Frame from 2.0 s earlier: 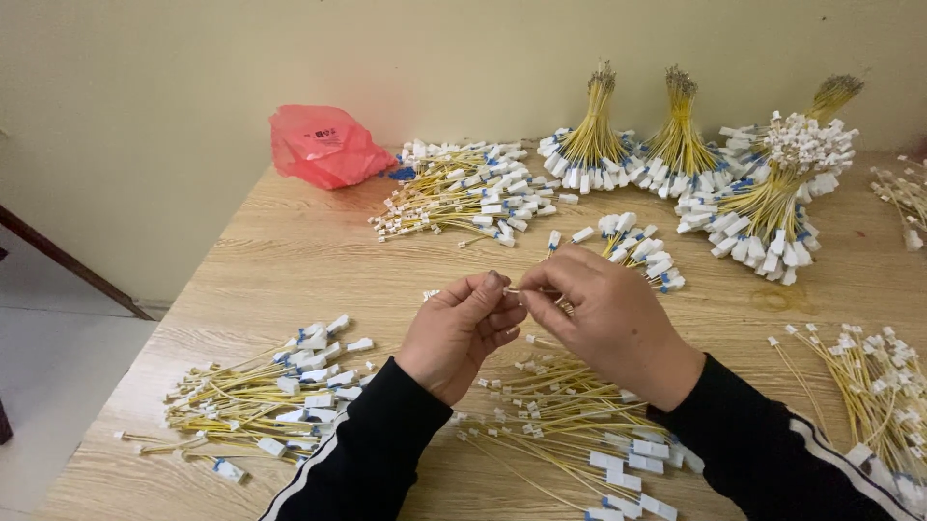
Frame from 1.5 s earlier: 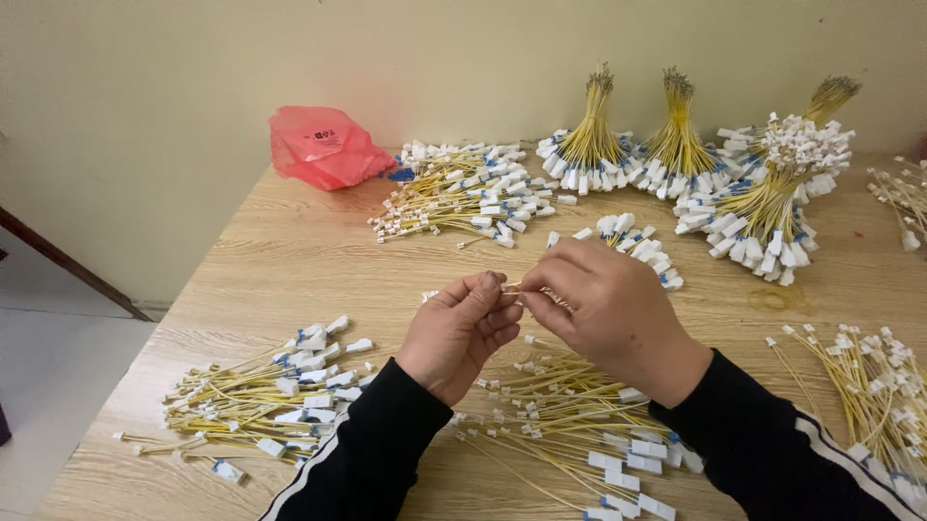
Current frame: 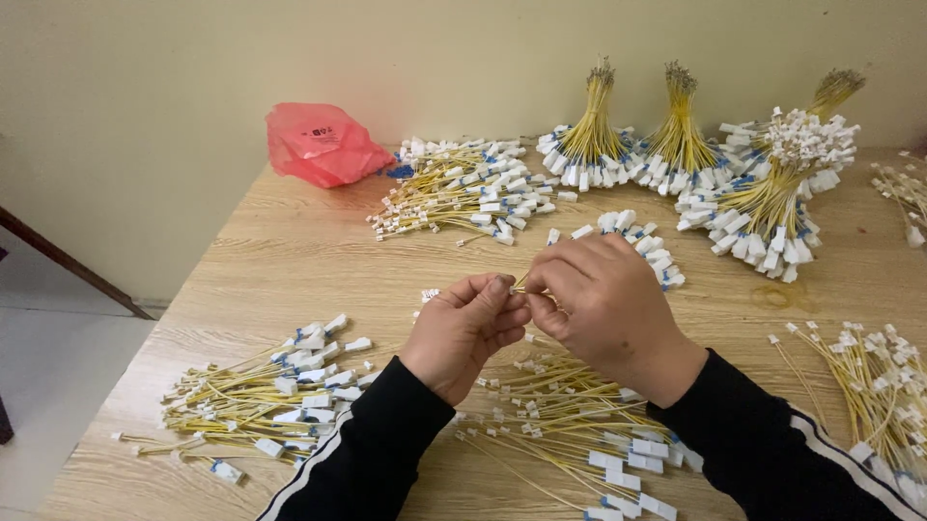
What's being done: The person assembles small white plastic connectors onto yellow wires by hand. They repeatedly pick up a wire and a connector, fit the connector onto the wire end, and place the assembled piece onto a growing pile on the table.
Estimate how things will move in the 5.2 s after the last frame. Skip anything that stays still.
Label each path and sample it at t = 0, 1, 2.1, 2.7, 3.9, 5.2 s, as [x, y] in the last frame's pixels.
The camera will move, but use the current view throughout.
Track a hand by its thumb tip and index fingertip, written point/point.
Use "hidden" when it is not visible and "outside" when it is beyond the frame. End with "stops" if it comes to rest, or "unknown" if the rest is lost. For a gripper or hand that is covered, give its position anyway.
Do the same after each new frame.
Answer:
left hand: [500, 281]/[511, 283] [498, 283]/[505, 284] [504, 286]/[513, 284] [523, 311]/[526, 311] [498, 304]/[492, 302] [521, 288]/[531, 308]
right hand: [533, 283]/[539, 292] [528, 295]/[536, 306] [534, 291]/[547, 302] [546, 291]/[547, 308] [553, 267]/[549, 269] [544, 292]/[549, 278]

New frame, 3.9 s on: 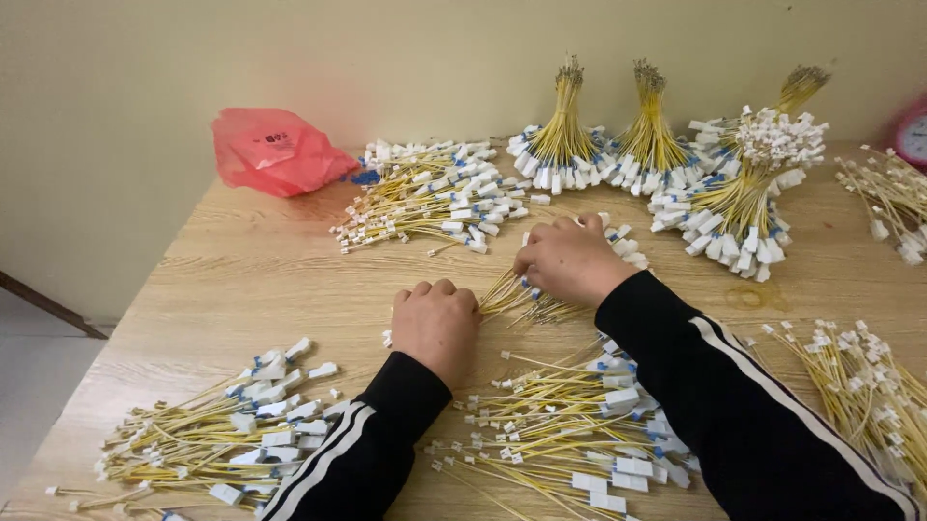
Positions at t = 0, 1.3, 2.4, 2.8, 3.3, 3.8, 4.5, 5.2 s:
yellow wire with white plug: [504, 287] [512, 308] [478, 323] [478, 324] [482, 319] [481, 320] [474, 327] [488, 324]
left hand: [474, 316]/[468, 313] [496, 305]/[508, 323] [467, 334]/[471, 331] [449, 312]/[470, 327] [474, 327]/[478, 321] [468, 342]/[470, 329] [433, 330]/[429, 328] [458, 316]/[473, 309]
right hand: [530, 274]/[525, 276] [520, 308]/[525, 292] [482, 324]/[477, 332] [490, 323]/[493, 334] [491, 316]/[493, 325] [492, 309]/[492, 314] [496, 327]/[494, 329] [496, 325]/[499, 335]

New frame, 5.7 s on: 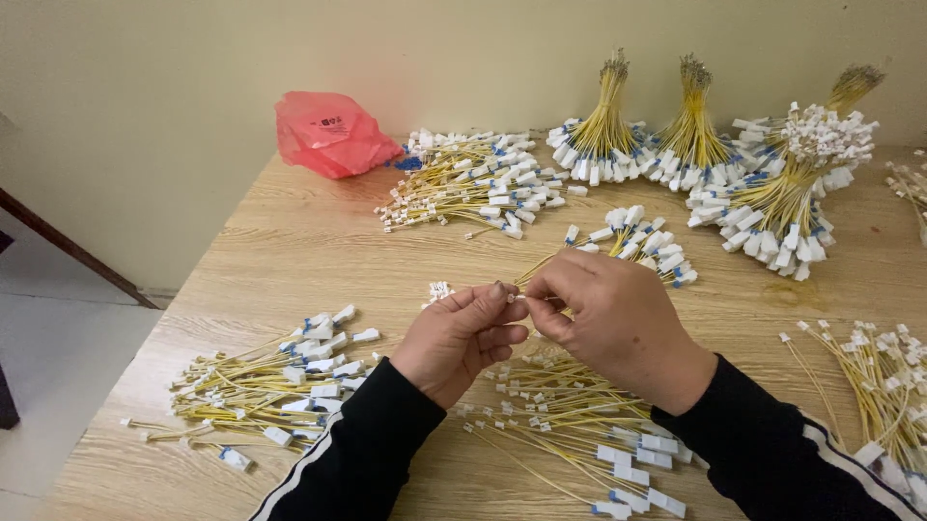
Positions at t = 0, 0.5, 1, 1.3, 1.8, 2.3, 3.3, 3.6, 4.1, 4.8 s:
yellow wire with white plug: [545, 260] [545, 260] [545, 260] [545, 260] [545, 260] [545, 260] [545, 260] [544, 253] [562, 244] [607, 255]
left hand: [498, 289]/[516, 293] [500, 285]/[513, 296] [503, 282]/[510, 295] [495, 285]/[505, 284] [498, 288]/[508, 285] [506, 289]/[515, 286] [532, 345]/[531, 354] [510, 332]/[515, 334] [507, 285]/[512, 265] [538, 271]/[545, 266]
right hand: [535, 295]/[541, 304] [532, 292]/[543, 304] [528, 293]/[520, 292] [520, 309]/[522, 309] [533, 290]/[539, 299] [532, 291]/[539, 300] [595, 231]/[583, 233] [568, 233]/[550, 234] [598, 231]/[603, 225] [632, 243]/[615, 240]

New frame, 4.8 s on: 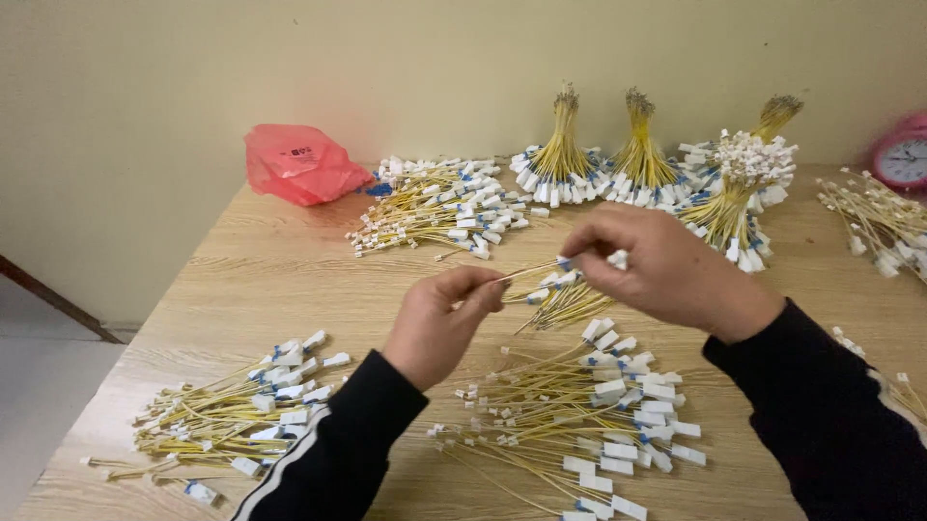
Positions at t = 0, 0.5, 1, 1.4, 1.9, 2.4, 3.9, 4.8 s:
yellow wire with white plug: [530, 269] [475, 307] [459, 306] [464, 306] [471, 307] [482, 306] [480, 310] [491, 305]
small white connector: hidden hidden hidden hidden [455, 308] [468, 307] [463, 307] [474, 310]
left hand: [500, 288]/[507, 283] [472, 316]/[478, 315] [422, 338]/[422, 322] [425, 330]/[422, 327] [452, 304]/[459, 291] [455, 302]/[471, 300] [453, 299]/[459, 306] [460, 304]/[465, 299]
right hand: [582, 258]/[567, 256] [485, 307]/[480, 311] [486, 293]/[484, 295] [488, 310]/[484, 311] [491, 313]/[489, 317] [489, 308]/[496, 320] [486, 306]/[484, 312] [498, 299]/[507, 311]

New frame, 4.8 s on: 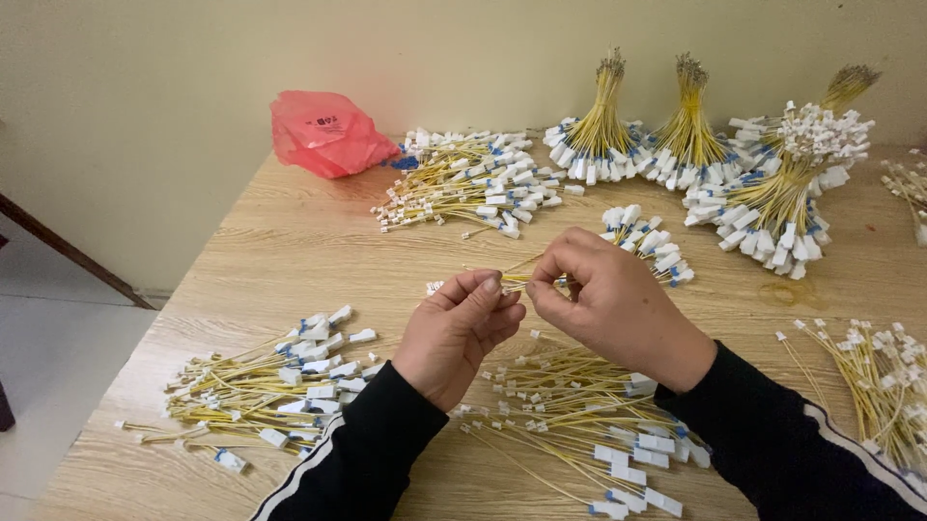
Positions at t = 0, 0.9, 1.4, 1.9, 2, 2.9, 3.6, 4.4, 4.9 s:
yellow wire with white plug: [527, 287] [527, 293] [576, 365] stops
yellow wire with white plug: hidden hidden [557, 253] [549, 254] [550, 253] [558, 294] [506, 304] [499, 283] [498, 299]
left hand: [492, 284]/[496, 279] [500, 285]/[502, 280] [504, 343]/[507, 354] [496, 335]/[503, 334] [502, 331]/[507, 326] [476, 309]/[479, 312] [492, 309]/[496, 306] [439, 317]/[437, 301] [442, 312]/[438, 306]
right hand: [535, 281]/[544, 293] [525, 289]/[534, 302] [625, 232]/[611, 234] [580, 268]/[592, 269] [581, 268]/[579, 255] [619, 281]/[593, 254] [513, 298]/[519, 313] [521, 284]/[517, 291] [516, 305]/[515, 309]

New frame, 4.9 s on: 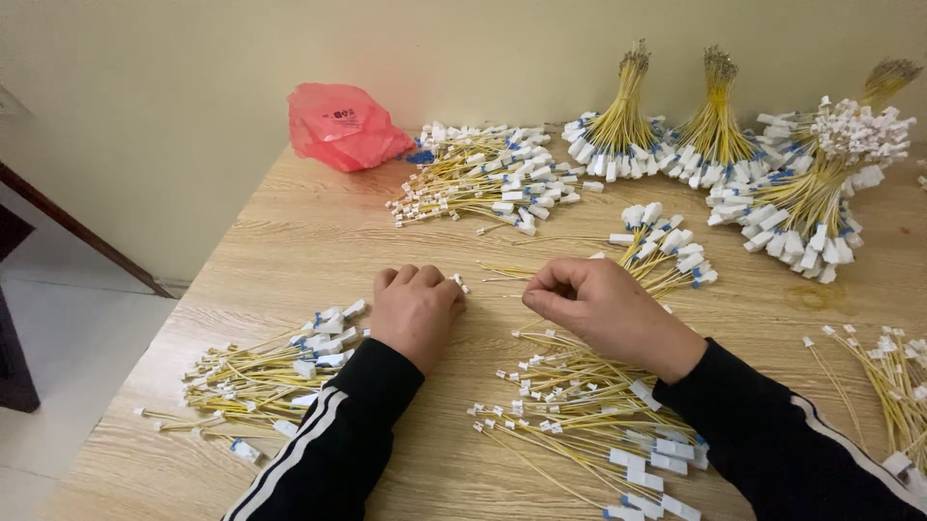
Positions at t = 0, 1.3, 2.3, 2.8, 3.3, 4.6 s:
yellow wire with white plug: [516, 295] [533, 292] stops
left hand: [457, 307]/[452, 301] [503, 293]/[510, 283] [505, 292]/[511, 282] stops
right hand: [533, 302]/[532, 306] [543, 291]/[546, 304] [551, 276]/[538, 290] [542, 291]/[548, 304] [538, 289]/[555, 307] [541, 294]/[559, 311]

